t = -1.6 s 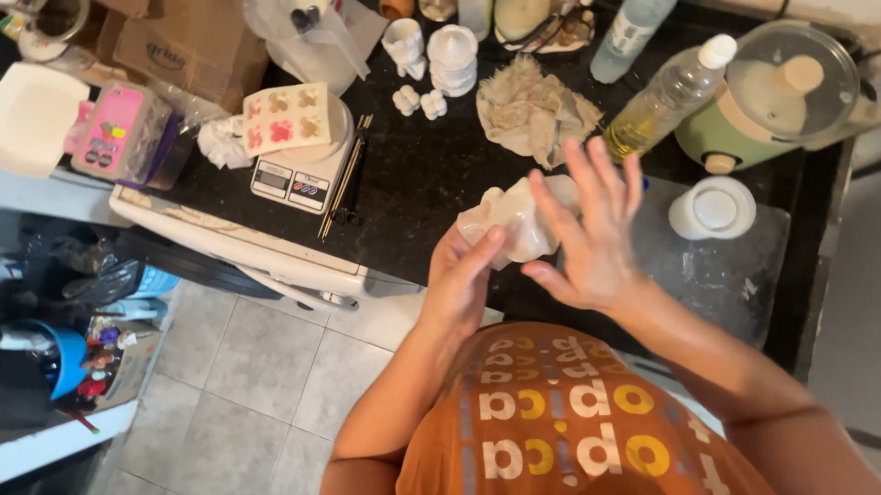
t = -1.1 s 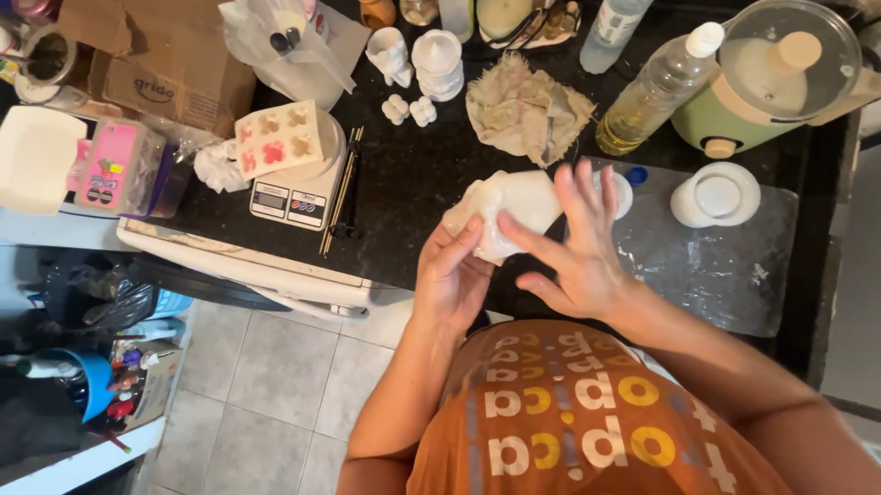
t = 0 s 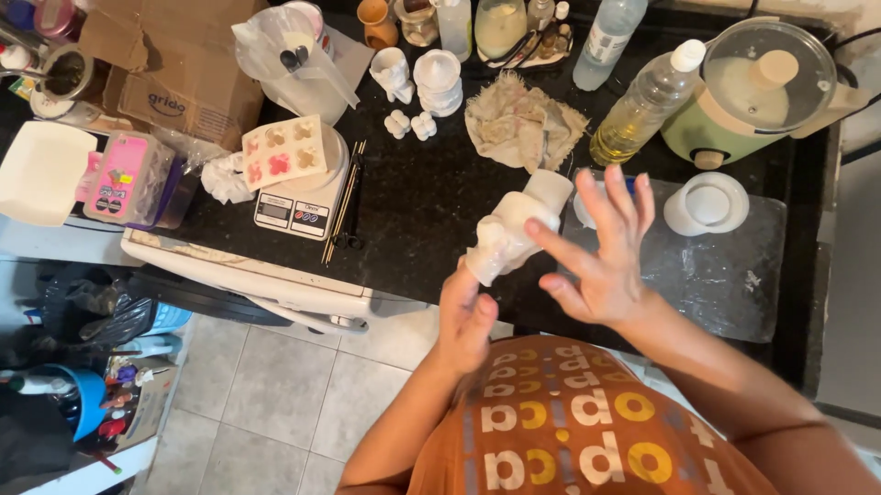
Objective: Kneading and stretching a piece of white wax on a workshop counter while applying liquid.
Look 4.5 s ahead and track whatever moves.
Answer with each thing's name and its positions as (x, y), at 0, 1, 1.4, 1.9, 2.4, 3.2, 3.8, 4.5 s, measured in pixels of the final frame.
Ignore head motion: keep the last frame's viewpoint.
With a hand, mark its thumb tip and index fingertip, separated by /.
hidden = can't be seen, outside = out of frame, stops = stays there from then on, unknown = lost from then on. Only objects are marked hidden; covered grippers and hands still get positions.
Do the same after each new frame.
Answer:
soft white wax-like piece: (518, 227) (526, 211) (523, 202) (511, 203) (531, 226) (644, 253) (722, 230) (698, 253)
left hand: (490, 300)/(512, 245) (452, 300)/(524, 223) (440, 289)/(514, 223) (435, 295)/(506, 222) (503, 263)/(526, 249) (608, 241)/(649, 257) (677, 257)/(730, 249) (657, 266)/(694, 254)
right hand: (543, 290)/(524, 229) (527, 296)/(511, 228) (510, 319)/(492, 262) (522, 319)/(501, 261) (543, 297)/(533, 240) (637, 278)/(637, 243) (744, 271)/(728, 228) (702, 308)/(702, 232)

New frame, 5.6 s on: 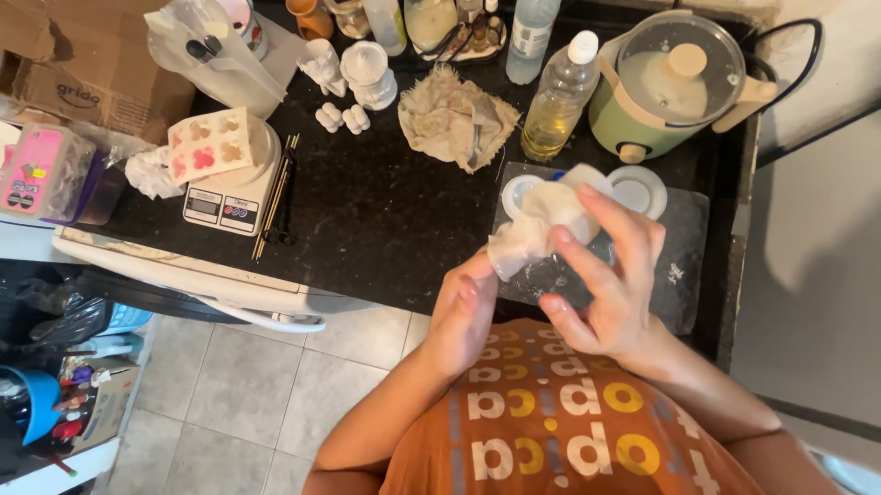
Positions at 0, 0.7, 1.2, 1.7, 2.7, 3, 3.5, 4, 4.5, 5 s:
soft white wax-like piece: (544, 220) (528, 202) (524, 198) (520, 207) (492, 198) (489, 195) (471, 158) (490, 163) (517, 205) (510, 208)
left hand: (464, 277)/(546, 231) (467, 309)/(541, 234) (430, 282)/(529, 218) (468, 260)/(498, 217) (422, 271)/(461, 204) (408, 248)/(457, 189) (364, 208)/(453, 167) (388, 225)/(483, 227) (465, 219)/(487, 205) (499, 267)/(471, 218)
right hand: (547, 302)/(554, 229) (536, 302)/(524, 235) (517, 312)/(505, 250) (559, 257)/(550, 203) (570, 284)/(555, 191) (527, 273)/(532, 167) (543, 265)/(519, 212) (493, 268)/(481, 195) (551, 207)/(579, 97) (548, 187)/(578, 107)

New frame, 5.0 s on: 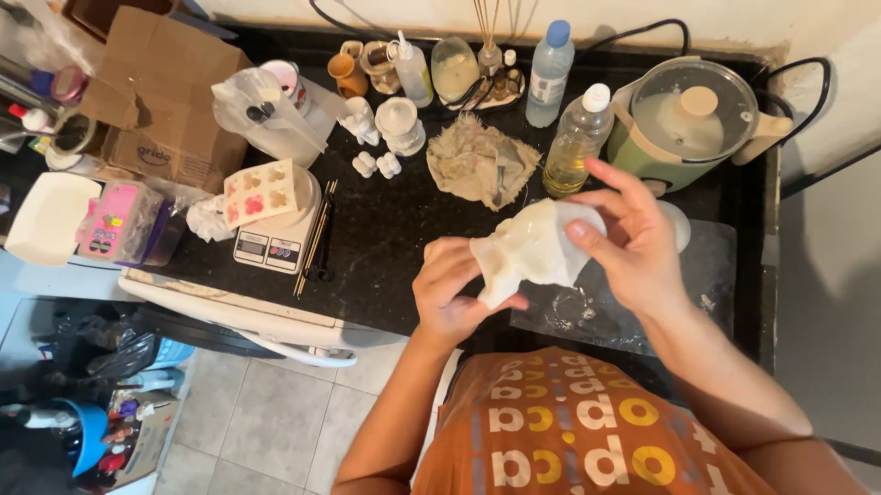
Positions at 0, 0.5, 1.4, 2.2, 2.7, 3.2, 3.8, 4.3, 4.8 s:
soft white wax-like piece: (535, 247) (528, 253) (508, 251) (510, 253) (460, 250) (436, 244) (442, 231) (449, 242) (443, 244)
left hand: (527, 302)/(500, 258) (494, 288)/(502, 294) (510, 261)/(506, 260) (493, 266)/(497, 252) (460, 250)/(453, 242) (434, 245)/(439, 243) (473, 251)/(456, 223) (480, 260)/(470, 239) (462, 243)/(463, 237)
right hand: (570, 229)/(593, 158) (556, 236)/(574, 182) (519, 279)/(533, 232) (527, 282)/(554, 236) (454, 292)/(487, 251) (418, 285)/(438, 247) (438, 271)/(481, 240) (462, 279)/(472, 251) (461, 284)/(459, 253)

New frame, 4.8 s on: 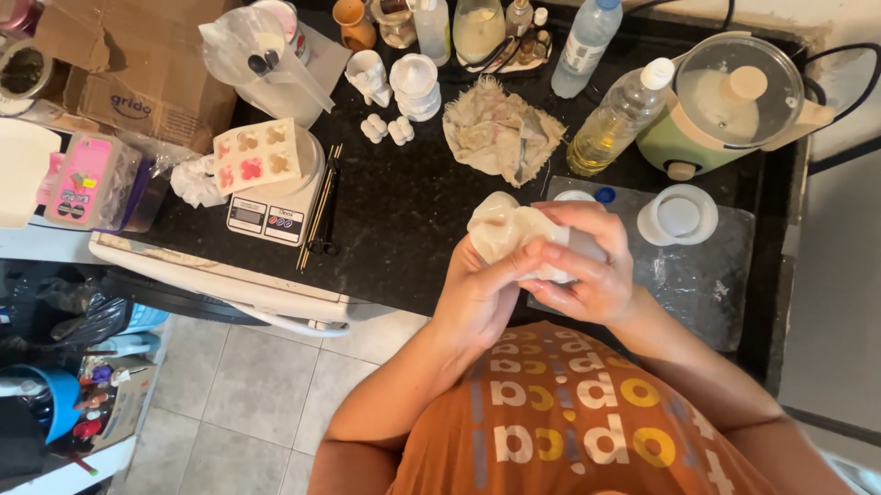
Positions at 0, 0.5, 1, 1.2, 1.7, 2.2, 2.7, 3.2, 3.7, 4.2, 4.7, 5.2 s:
soft white wax-like piece: (518, 238) (513, 239) (509, 224) (517, 223) (511, 227) (537, 205) (525, 215) (532, 231) (527, 217) (521, 192) (527, 213) (523, 218)
left hand: (545, 239)/(543, 231) (533, 239)/(532, 225) (534, 219)/(515, 204) (535, 241)/(514, 226) (515, 249)/(512, 250) (530, 247)/(510, 240) (490, 211)/(481, 229) (552, 267)/(522, 245) (536, 227)/(500, 249) (526, 200)/(497, 212) (542, 211)/(504, 225) (533, 214)/(498, 230)
right hand: (530, 281)/(540, 249) (518, 288)/(534, 254) (518, 258)/(551, 208) (519, 258)/(548, 185) (528, 236)/(521, 185) (559, 197)/(569, 140) (514, 230)/(555, 154) (576, 195)/(573, 151) (596, 184)/(581, 153) (523, 238)/(545, 216) (527, 265)/(565, 197) (507, 277)/(549, 215)

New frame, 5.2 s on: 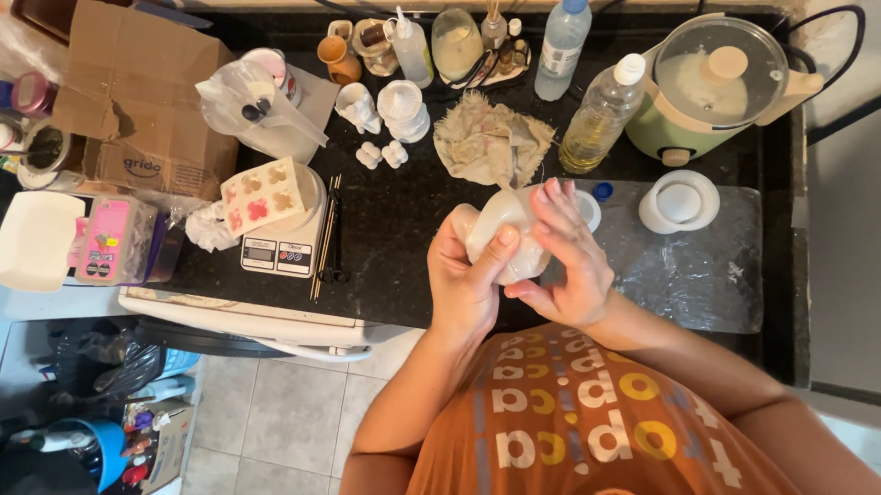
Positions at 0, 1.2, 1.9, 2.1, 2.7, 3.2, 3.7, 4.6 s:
soft white wax-like piece: (507, 232) (513, 234) (515, 240) (513, 240) (521, 248) (524, 247) (522, 255) (519, 255)
left hand: (515, 227)/(485, 247) (513, 236)/(480, 258) (510, 245)/(475, 262) (503, 246)/(474, 259) (512, 242)/(490, 256) (514, 247)/(491, 265) (513, 261)/(497, 268) (520, 271)/(489, 284)
right hand: (499, 291)/(532, 227) (508, 274)/(553, 220) (530, 275)/(544, 254) (525, 273)/(541, 247) (533, 306)/(532, 281) (581, 281)/(567, 261) (539, 299)/(544, 268) (539, 305)/(535, 297)

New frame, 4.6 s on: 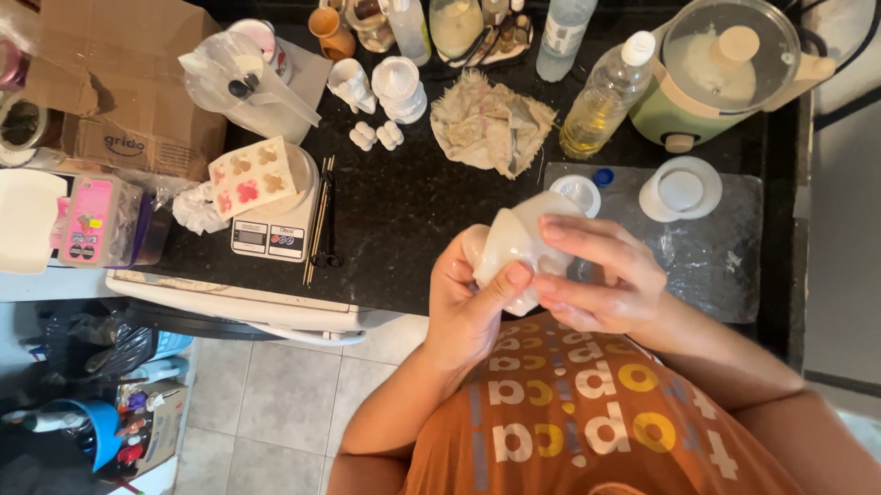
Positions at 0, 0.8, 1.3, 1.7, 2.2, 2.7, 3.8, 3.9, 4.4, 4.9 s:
soft white wax-like piece: (523, 247) (527, 250) (513, 228) (517, 228) (517, 237) (528, 243) stops
left hand: (524, 264)/(491, 277) (507, 259)/(484, 272) (511, 244)/(483, 259) (536, 254)/(490, 247) (530, 247)/(494, 246) (543, 255)/(510, 249) (543, 278)/(510, 243) (562, 273)/(518, 245) (530, 239)/(510, 247) (532, 246)/(517, 249)
right hand: (543, 299)/(539, 291) (527, 304)/(574, 273) (516, 281)/(550, 244) (519, 270)/(525, 237) (548, 241)/(540, 228) (558, 239)/(550, 217) (548, 236)/(552, 213) (550, 229)/(554, 207) (559, 241)/(530, 221) (531, 269)/(542, 260)

